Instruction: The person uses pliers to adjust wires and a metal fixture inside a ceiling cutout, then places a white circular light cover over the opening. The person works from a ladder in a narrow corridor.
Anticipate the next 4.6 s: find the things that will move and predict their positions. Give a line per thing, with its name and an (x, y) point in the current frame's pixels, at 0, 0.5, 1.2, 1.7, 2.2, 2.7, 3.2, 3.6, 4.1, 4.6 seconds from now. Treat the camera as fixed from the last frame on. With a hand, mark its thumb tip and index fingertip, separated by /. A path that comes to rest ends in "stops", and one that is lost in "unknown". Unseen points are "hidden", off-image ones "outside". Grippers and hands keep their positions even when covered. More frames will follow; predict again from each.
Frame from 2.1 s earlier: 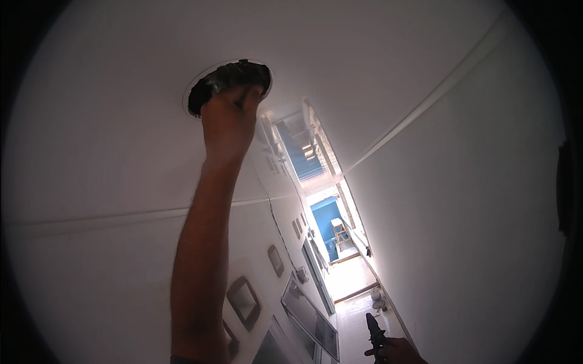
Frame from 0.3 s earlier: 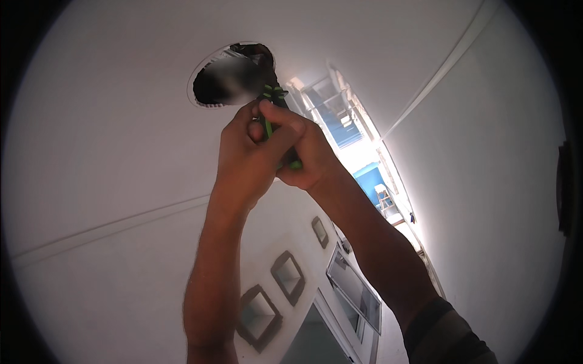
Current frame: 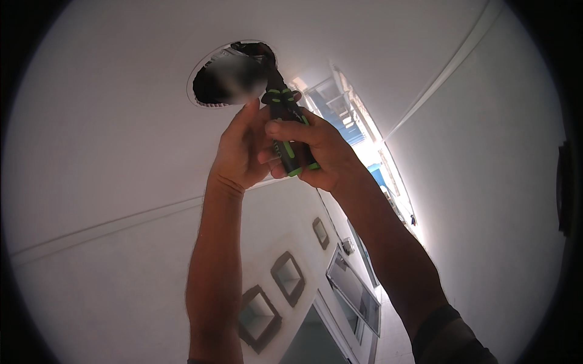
black and green pliers: (282, 111) (281, 110) (287, 107) (275, 133) (277, 119) (279, 108) (270, 113) (276, 105) (279, 101) (283, 95)
left hand: (262, 90)/(295, 107) (257, 93)/(302, 97) (294, 92)/(283, 120) (283, 115)/(285, 147) (273, 105)/(280, 134) (254, 99)/(310, 101) (248, 107)/(277, 115) (265, 96)/(274, 117) (311, 98)/(293, 103) (320, 101)/(310, 115)
right hand: (275, 118)/(268, 120) (274, 151)/(302, 108) (275, 139)/(275, 137) (279, 172)/(270, 174) (285, 140)/(271, 146) (289, 115)/(271, 121) (272, 130)/(257, 123) (281, 117)/(254, 119) (277, 138)/(276, 133) (286, 118)/(287, 128)

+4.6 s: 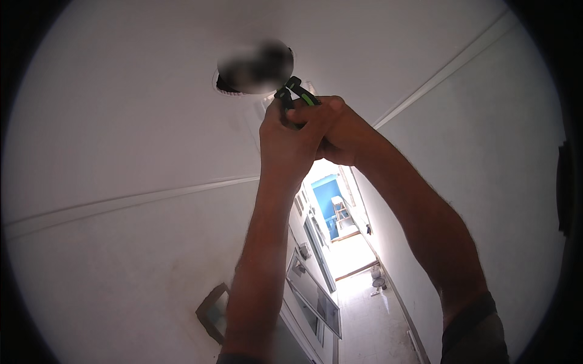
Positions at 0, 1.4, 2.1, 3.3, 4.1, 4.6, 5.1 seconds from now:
left hand: (327, 103)/(312, 113) (317, 100)/(307, 101) (324, 89)/(309, 105) (203, 91)/(204, 117) (298, 111)/(303, 106) (315, 91)/(307, 96) (269, 111)/(278, 115)
right hand: (291, 113)/(288, 122) (288, 105)/(284, 116) (305, 95)/(296, 115) (296, 104)/(299, 116) (309, 96)/(305, 110) (304, 82)/(295, 93) (299, 95)/(290, 108)

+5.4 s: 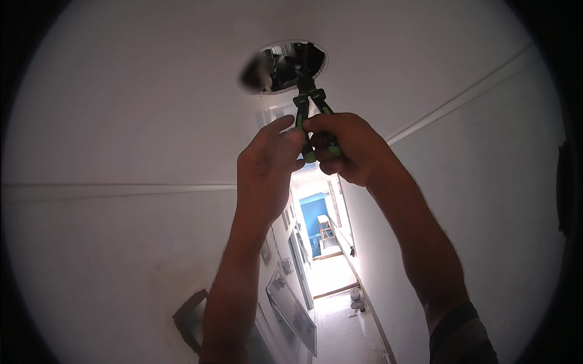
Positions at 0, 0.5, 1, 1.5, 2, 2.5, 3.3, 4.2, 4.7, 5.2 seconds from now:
black and green pliers: (312, 107) (324, 113) (318, 107) (313, 100) (326, 95) (365, 138) (365, 153) (285, 100) (305, 86) (286, 101)
left hand: (297, 131)/(295, 121) (329, 174)/(318, 146) (320, 169)/(309, 138) (332, 148)/(301, 114) (358, 140)/(322, 111) (390, 197)/(365, 159) (301, 169)/(307, 161) (230, 99)/(266, 97) (233, 97)/(267, 95) (228, 101)/(265, 100)
right hand: (312, 120)/(307, 131) (329, 131)/(322, 138) (322, 115)/(317, 131) (319, 89)/(305, 105) (331, 91)/(325, 104) (366, 150)/(368, 151) (389, 196)/(364, 146) (320, 130)/(271, 100) (330, 123)/(280, 94) (318, 123)/(271, 93)

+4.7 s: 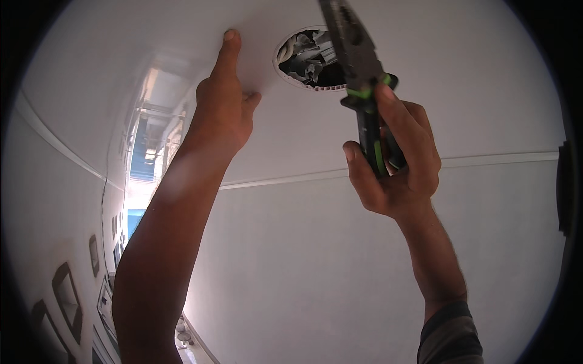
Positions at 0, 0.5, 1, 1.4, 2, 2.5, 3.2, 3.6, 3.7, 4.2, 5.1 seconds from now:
black and green pliers: (369, 96) (330, 89) (380, 127) (381, 287) (299, 357) outside outside hidden hidden hidden (346, 137)
left hand: (231, 37)/(227, 67) (223, 35)/(218, 72) (242, 61)/(215, 57) (238, 87)/(233, 78) (279, 47)/(263, 39) (278, 41)/(263, 36) (276, 42)/(261, 41) (218, 87)/(239, 49) (215, 90)/(237, 48) (208, 88)/(232, 43) outside
right hand: (344, 135)/(343, 81) (334, 128)/(330, 72) (384, 174)/(383, 111) (379, 319)/(381, 281) outside/(293, 354) outside outside outside outside outside (324, 180)/(356, 134)

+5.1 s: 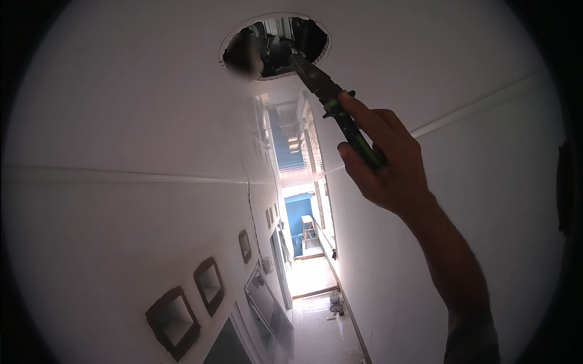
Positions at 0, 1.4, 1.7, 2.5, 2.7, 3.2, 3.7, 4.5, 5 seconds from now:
black and green pliers: (339, 106) (314, 94) (307, 98) (319, 105) (313, 106) (304, 124) (309, 111) (306, 97) (360, 276)
right hand: (342, 151)/(341, 99) (311, 135)/(298, 96) (313, 139)/(297, 95) (305, 110)/(308, 99) (300, 112)/(300, 106) (299, 150)/(286, 144) (300, 134)/(292, 127) (288, 107)/(278, 117) (342, 283)/(335, 272)

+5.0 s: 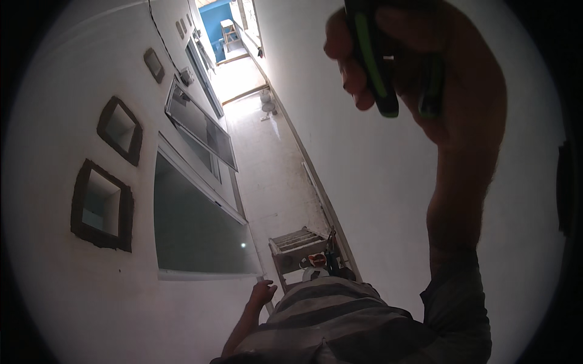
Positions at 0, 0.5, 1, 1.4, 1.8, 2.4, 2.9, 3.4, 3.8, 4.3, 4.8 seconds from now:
black and green pliers: (392, 36) (329, 249) (293, 278) stops
white round ceiling light: (314, 275) (314, 275) (314, 275) (314, 275) (314, 275) (313, 282) (308, 273) (311, 261) (327, 258) (341, 247) (349, 239)
left hand: (276, 288)/(272, 284) (277, 338)/(278, 338) (278, 352)/(277, 352) (269, 346)/(269, 346) (271, 337)/(270, 336) (275, 325)/(273, 323) (297, 278)/(296, 278) (289, 259)/(292, 262) (293, 246)/(295, 251) (311, 235)/(311, 223) (320, 229)/(317, 226)
right hand: (379, 31)/(327, 11) (327, 256)/(325, 262) (285, 289)/(298, 281) (290, 293)/(297, 279) (303, 278)/(304, 271) (304, 285)/(303, 283) (305, 291)/(303, 287) (304, 277)/(310, 274) (312, 264)/(320, 260) (325, 235)/(332, 240) (336, 220)/(339, 229)

